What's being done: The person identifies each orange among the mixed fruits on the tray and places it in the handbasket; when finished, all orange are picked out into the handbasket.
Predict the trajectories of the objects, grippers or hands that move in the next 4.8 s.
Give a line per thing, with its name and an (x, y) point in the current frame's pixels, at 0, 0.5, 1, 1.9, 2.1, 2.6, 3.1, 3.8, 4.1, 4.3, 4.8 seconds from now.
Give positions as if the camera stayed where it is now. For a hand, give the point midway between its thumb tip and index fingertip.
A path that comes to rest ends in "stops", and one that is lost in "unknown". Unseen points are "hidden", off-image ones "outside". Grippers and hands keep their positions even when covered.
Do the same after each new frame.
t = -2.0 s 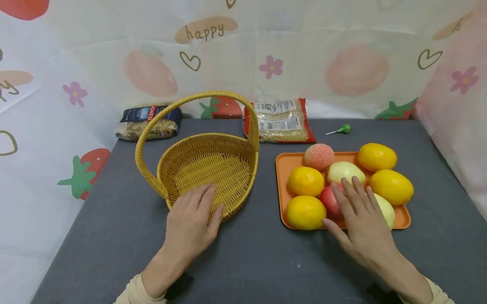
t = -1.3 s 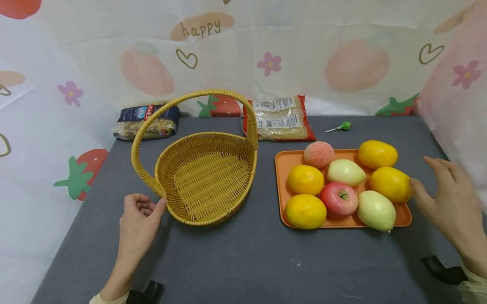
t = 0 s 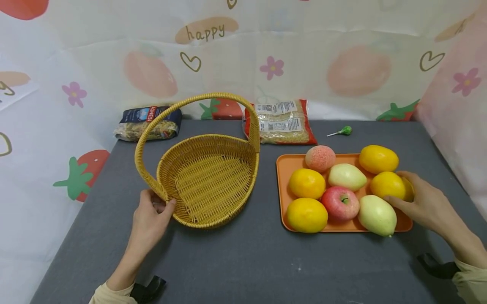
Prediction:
yellow-orange citrus fruit: (391, 187) (394, 179) (365, 164) (275, 160) (257, 160) (238, 155) (228, 158) (233, 166) stops
right hand: (376, 182) (381, 174) (355, 163) (268, 160) (252, 161) (234, 156) (224, 159) (227, 162) (229, 160) stops

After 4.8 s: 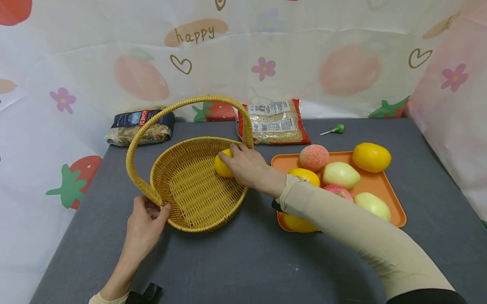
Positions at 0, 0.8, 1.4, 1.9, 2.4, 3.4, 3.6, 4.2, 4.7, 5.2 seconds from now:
yellow-orange citrus fruit: (371, 158) (371, 158) (371, 158) (368, 157) (368, 157) (319, 147) (294, 150) (234, 167) (222, 183) (221, 188)
right hand: (224, 162) (263, 154) (350, 147) (350, 155) (350, 155) (305, 151) (281, 156) (229, 173) (215, 186) (216, 190)

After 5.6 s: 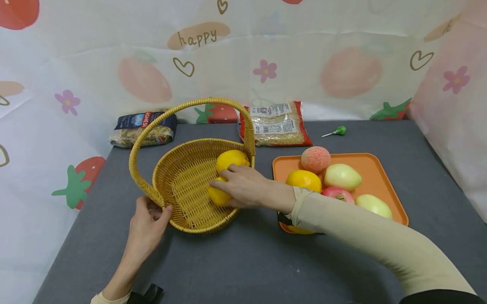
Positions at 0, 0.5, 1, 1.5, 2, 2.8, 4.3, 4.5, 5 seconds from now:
yellow-orange citrus fruit: (301, 229) (301, 229) (301, 229) (301, 229) (301, 229) (302, 218) (304, 218) (304, 218) (290, 205)
right hand: (216, 192) (216, 191) (217, 189) (250, 175) (290, 192) (289, 218) (289, 219) (288, 218) (275, 205)

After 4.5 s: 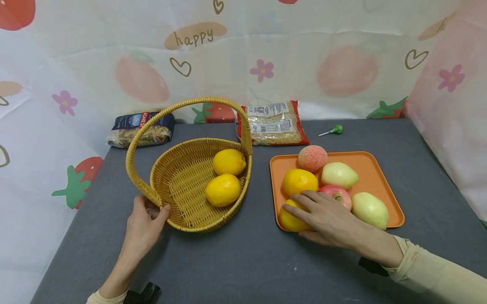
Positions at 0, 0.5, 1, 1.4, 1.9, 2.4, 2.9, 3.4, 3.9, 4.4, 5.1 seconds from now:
yellow-orange citrus fruit: (298, 215) (282, 203) (233, 186) (204, 190) (186, 196) (187, 203) (187, 210) stops
right hand: (285, 217) (272, 204) (230, 189) (202, 193) (182, 200) (183, 205) (183, 211) (185, 206) stops

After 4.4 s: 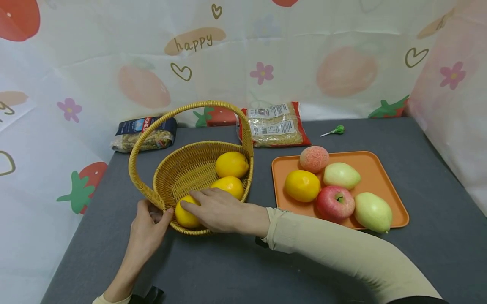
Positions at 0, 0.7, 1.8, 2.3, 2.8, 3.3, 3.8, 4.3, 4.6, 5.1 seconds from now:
round yellow-orange citrus fruit: (302, 186) (302, 186) (302, 186) (300, 186) (299, 185) (299, 185) (299, 185) (297, 179) (286, 172) (248, 166)
right hand: (190, 207) (191, 207) (280, 203) (290, 192) (291, 188) (291, 187) (291, 187) (288, 183) (278, 177) (244, 170)

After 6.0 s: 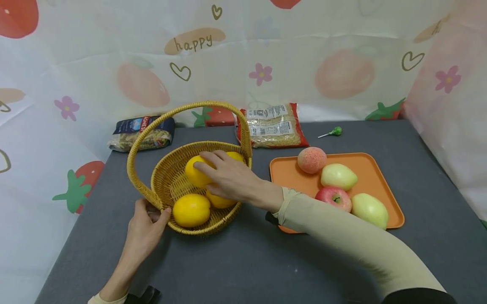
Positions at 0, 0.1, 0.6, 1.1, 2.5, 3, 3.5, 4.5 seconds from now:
round yellow-orange citrus fruit: (202, 171) (199, 172) (197, 175) (195, 179) stops
right hand: (200, 174) (198, 174) (193, 177) (190, 178) (192, 182) (193, 183) (196, 178) (323, 200)

